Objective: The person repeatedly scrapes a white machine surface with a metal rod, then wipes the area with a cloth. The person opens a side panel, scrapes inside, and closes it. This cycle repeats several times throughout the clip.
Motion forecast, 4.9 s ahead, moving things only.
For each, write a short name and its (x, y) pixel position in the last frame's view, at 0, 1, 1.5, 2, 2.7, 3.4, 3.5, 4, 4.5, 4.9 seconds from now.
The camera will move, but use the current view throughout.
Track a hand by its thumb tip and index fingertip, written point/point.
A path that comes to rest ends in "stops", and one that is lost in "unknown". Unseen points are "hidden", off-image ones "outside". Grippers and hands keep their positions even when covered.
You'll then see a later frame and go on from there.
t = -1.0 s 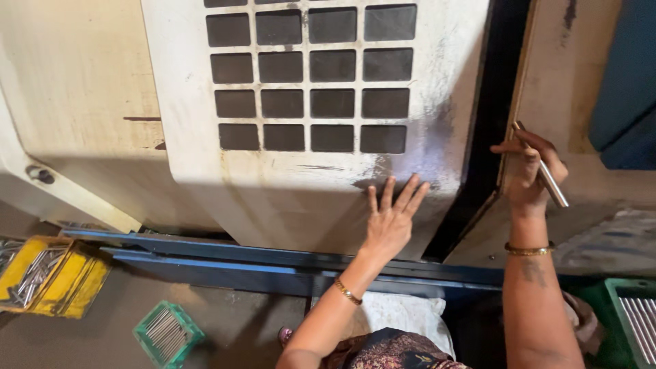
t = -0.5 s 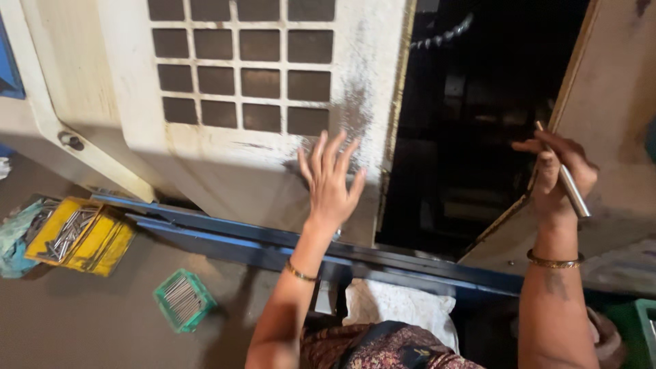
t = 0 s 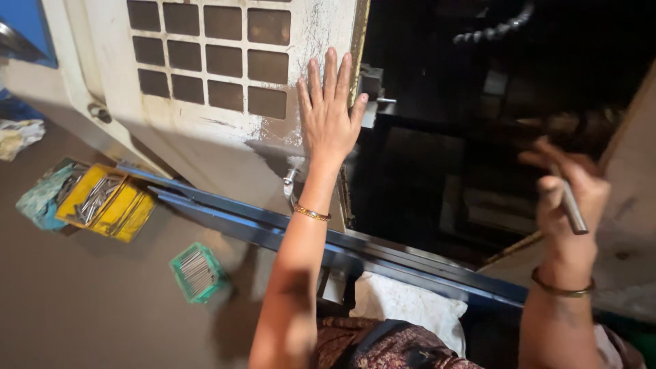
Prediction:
white sliding machine door with grid window: (204, 77) (194, 101) (194, 101) (194, 101) (194, 101) (194, 101) (194, 101) (194, 101) (210, 94) (218, 93)
steel rod: (566, 197) (434, 134) (419, 123) (412, 125) (397, 122) (395, 120) (396, 120) (401, 116) stops
steel rod: (384, 100) (417, 124) (401, 139) (414, 136) (392, 138) (389, 137) (390, 137) (396, 136) (487, 189) outside
left hand: (367, 95)/(346, 54) (362, 117)/(341, 77) (362, 119)/(342, 79) (361, 120)/(343, 84) (353, 120)/(335, 84) (346, 117)/(331, 83) (346, 116)/(332, 83) (327, 181)/(313, 153) (314, 209)/(292, 188) (317, 208)/(298, 186)
right hand: (535, 173)/(534, 145) (461, 113)/(439, 106) (431, 95)/(404, 113) (401, 121)/(437, 108) (372, 134)/(415, 109) (372, 134)/(414, 109) (373, 134)/(414, 108) (381, 137)/(421, 106) (472, 193)/(473, 179) outside

